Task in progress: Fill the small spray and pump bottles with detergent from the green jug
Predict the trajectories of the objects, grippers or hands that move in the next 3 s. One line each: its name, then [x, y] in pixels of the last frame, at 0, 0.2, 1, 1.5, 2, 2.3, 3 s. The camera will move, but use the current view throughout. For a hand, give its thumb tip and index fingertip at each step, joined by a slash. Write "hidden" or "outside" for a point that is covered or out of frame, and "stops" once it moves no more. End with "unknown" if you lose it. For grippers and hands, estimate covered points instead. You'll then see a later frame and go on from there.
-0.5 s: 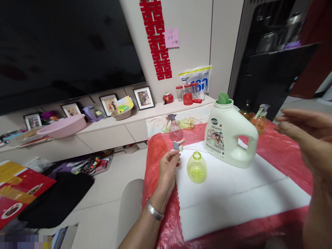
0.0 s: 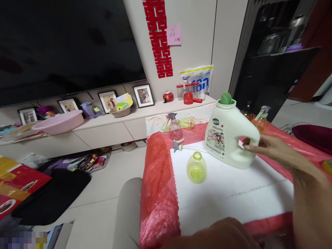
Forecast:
small yellow translucent bottle: [197, 168] [197, 168] [196, 163] [199, 164] [199, 164] stops
pale green detergent jug: [230, 135] [230, 135] [244, 132] [247, 151] [263, 164] [258, 167] hidden
right hand: [245, 148]/[242, 140] [240, 144]/[239, 140] [259, 134]/[263, 128] [282, 146]/[277, 133] [293, 155]/[286, 138] [288, 157]/[280, 141] unknown

